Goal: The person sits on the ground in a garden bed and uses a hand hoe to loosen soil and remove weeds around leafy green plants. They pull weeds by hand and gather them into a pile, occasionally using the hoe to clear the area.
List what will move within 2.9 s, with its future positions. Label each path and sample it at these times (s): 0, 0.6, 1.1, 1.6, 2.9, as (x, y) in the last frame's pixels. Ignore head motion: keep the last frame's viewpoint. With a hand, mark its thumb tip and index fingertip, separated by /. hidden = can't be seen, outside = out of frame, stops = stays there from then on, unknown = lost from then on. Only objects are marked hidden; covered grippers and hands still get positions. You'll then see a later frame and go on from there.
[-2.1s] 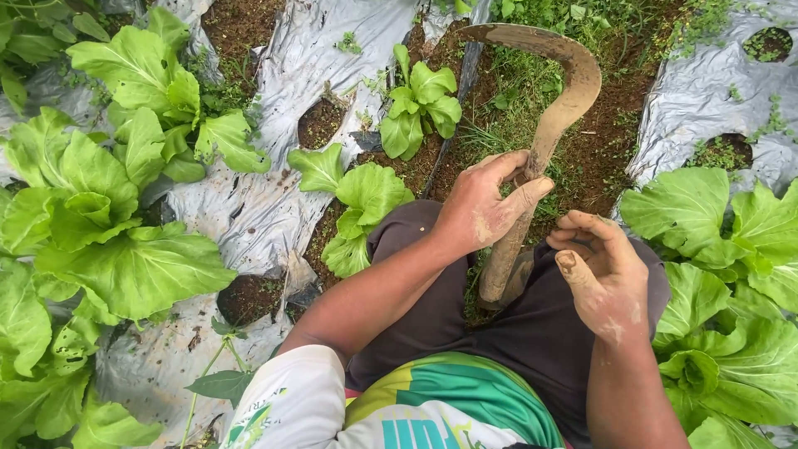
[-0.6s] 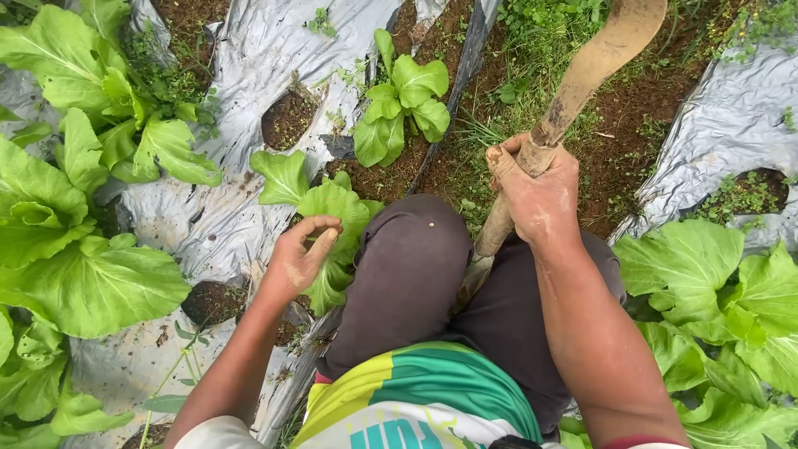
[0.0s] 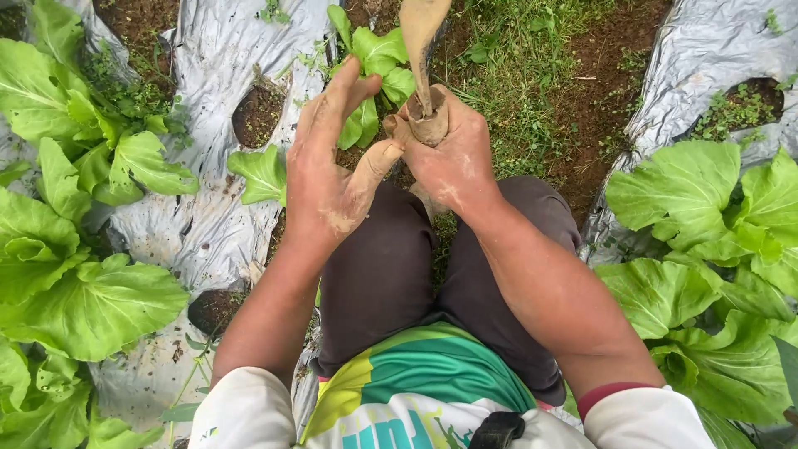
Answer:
sickle with wooden handle: (426, 112) (419, 125) (447, 144) (481, 129) (496, 62)
left hand: (397, 150)/(351, 69) (435, 143)/(418, 98) (457, 152)/(447, 117) (482, 136)/(469, 82) (387, 371)/(393, 350)
right hand: (395, 120)/(411, 124) (568, 176)/(577, 147) (563, 281)/(566, 270) (453, 159)/(461, 117) (470, 78)/(472, 71)

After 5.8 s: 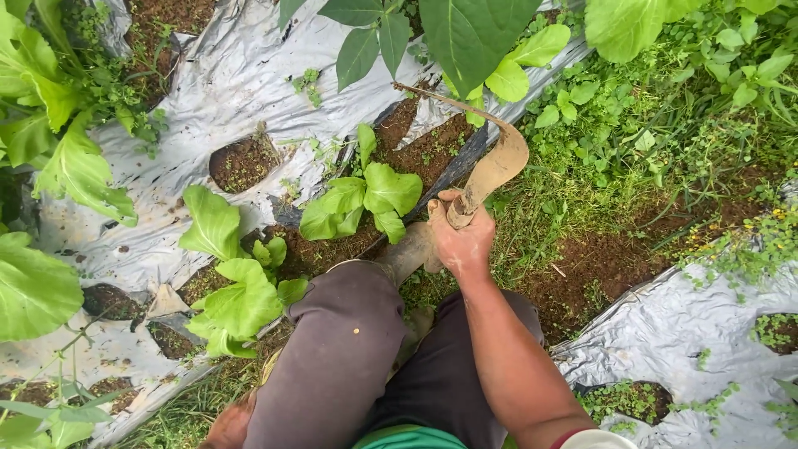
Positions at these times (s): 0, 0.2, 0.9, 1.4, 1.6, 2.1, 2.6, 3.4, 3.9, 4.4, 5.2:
sickle with wooden handle: (466, 206) (466, 206) (524, 207) (574, 180) (532, 208) (338, 314) (372, 280) (380, 286) (376, 278) (392, 215) (392, 207)
left hand: outside/(255, 421) (290, 401)/(285, 362) (327, 375)/(333, 332) (306, 334)/(313, 330) (296, 339)/(306, 337) (256, 250)/(262, 232) (300, 195)/(308, 185) (264, 177)/(273, 198) (281, 194)/(284, 203) (321, 150)/(332, 130) (333, 154)/(334, 132)
right hand: (434, 205)/(438, 201) (431, 205)/(438, 197) (487, 196)/(494, 191) (522, 159)/(531, 159) (462, 180)/(482, 170) (270, 285)/(285, 283) (321, 273)/(331, 275) (325, 284)/(334, 284) (322, 276)/(327, 279) (344, 218)/(351, 218) (341, 220)/(349, 214)

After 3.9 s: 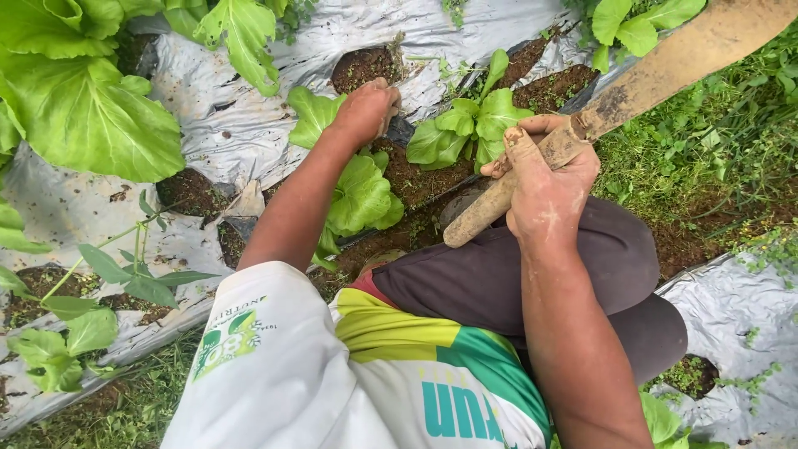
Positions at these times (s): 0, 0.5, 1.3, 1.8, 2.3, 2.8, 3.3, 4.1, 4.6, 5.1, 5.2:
sickle with wooden handle: (582, 126) (617, 64) (617, 57) (618, 61) (624, 65) (625, 62) (622, 62) (596, 55) stops
small clump of green weeds: (454, 10) (454, 10) (454, 10) (454, 10) (454, 10) (454, 10) (454, 10) (455, 7) outside outside (443, 13)
left hand: (389, 111)/(391, 120) (444, 71)/(453, 58) (457, 75)/(452, 62) (462, 108)/(482, 84) (483, 74)/(485, 56) (455, 31)/(447, 24) (441, 71)/(448, 25) (437, 24)/(457, 8) (439, 15)/(444, 5) outside (428, 19)/(433, 20)
right hand: (514, 129)/(519, 132) (551, 73)/(563, 71) (548, 74)/(559, 68) (547, 74)/(557, 70) (556, 75)/(562, 74) (558, 74)/(565, 72) (553, 76)/(561, 71) (530, 74)/(540, 70) stops

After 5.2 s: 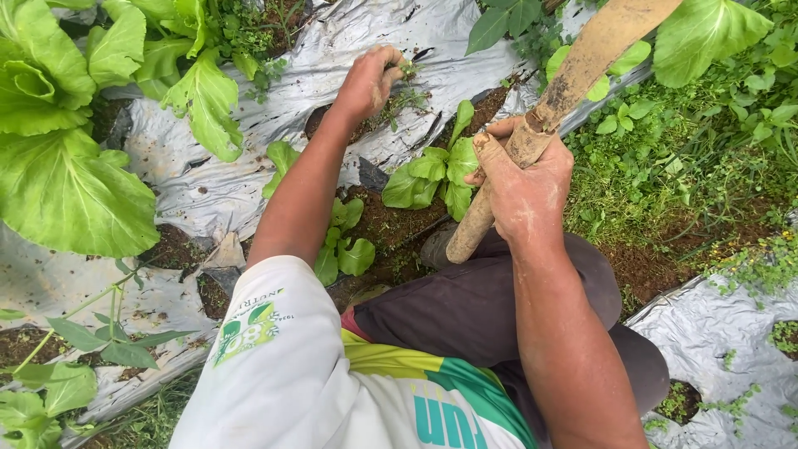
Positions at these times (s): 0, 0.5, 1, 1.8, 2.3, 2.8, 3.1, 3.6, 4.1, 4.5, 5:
sickle with wooden handle: (540, 122) (535, 120) (533, 122) (530, 119) (523, 119) (516, 116) (514, 115) (513, 113) (511, 115) (502, 115) (512, 118)
small clump of green weeds: (407, 71) (413, 100) (415, 107) (385, 116) (366, 122) (397, 114) (389, 114) (359, 123) (361, 127) (356, 126) (360, 104)
left hand: (395, 74)/(398, 75) (407, 117)/(408, 71) (403, 118)/(403, 90) (349, 132)/(383, 101) (332, 132)/(360, 106) (372, 121)/(408, 101) (359, 119)/(390, 94) (336, 139)/(357, 99) (361, 112)/(344, 98) (346, 124)/(360, 120) (365, 117)/(367, 101)
right hand: (480, 137)/(488, 137) (478, 136)/(486, 136) (478, 137)/(487, 134) (475, 136)/(483, 133) (469, 136)/(477, 133) (463, 134)/(470, 130) (461, 133)/(470, 130) (462, 134)/(469, 129) (458, 135)/(467, 129) (454, 135)/(465, 131) (458, 140)/(471, 135)

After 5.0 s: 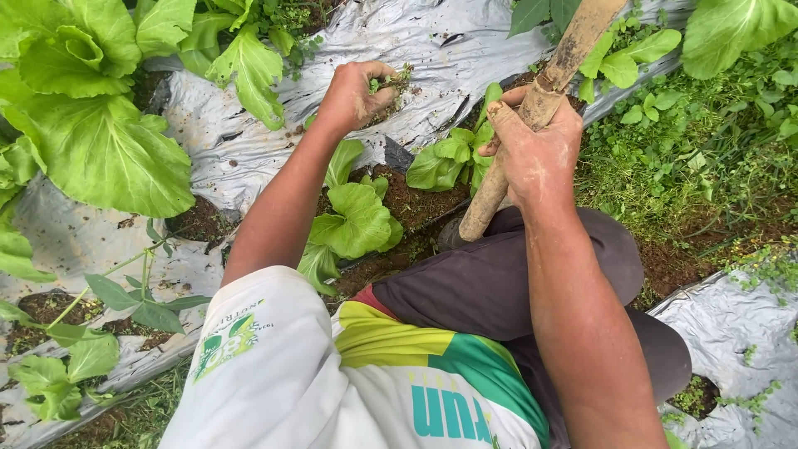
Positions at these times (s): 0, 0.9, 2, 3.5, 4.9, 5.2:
sickle with wooden handle: (549, 86) outside (448, 38) (397, 58) stops
small clump of green weeds: (391, 81) (695, 199) hidden hidden hidden hidden
leafy green weed sprig: hidden hidden (306, 46) (306, 46) hidden (303, 27)
left hand: (395, 94)/(398, 79) (661, 208)/(689, 196) (300, 101)/(291, 79) (355, 103)/(355, 100) (317, 9)/(324, 2) (309, 12)/(322, 1)
right hand: (493, 108)/(506, 103) (792, 266)/outside (410, 71)/(417, 67) (379, 88)/(376, 72) (379, 93)/(342, 65) (382, 95)/(342, 68)

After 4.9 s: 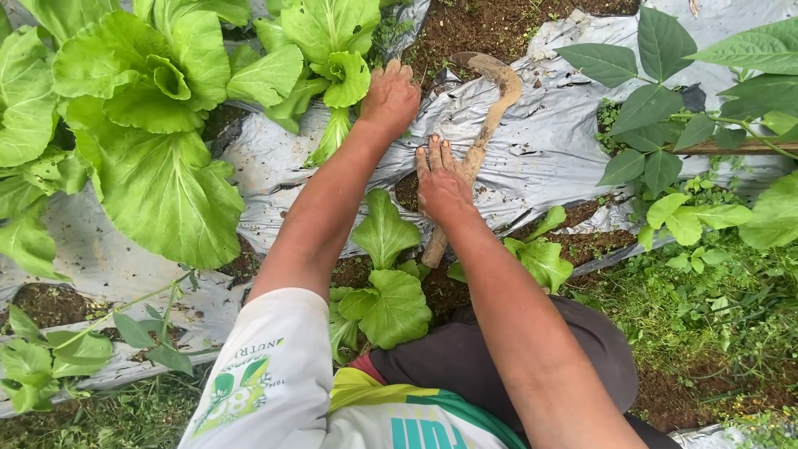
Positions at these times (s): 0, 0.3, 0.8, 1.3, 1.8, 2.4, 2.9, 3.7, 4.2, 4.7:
left hand: (409, 91)/(415, 80) (398, 88)/(413, 81) (380, 92)/(381, 96) (374, 91)/(386, 91) (378, 97)/(387, 90) (411, 93)/(427, 64) (422, 93)/(425, 77) (377, 39)/(389, 11) (364, 36)/(378, 14) outside

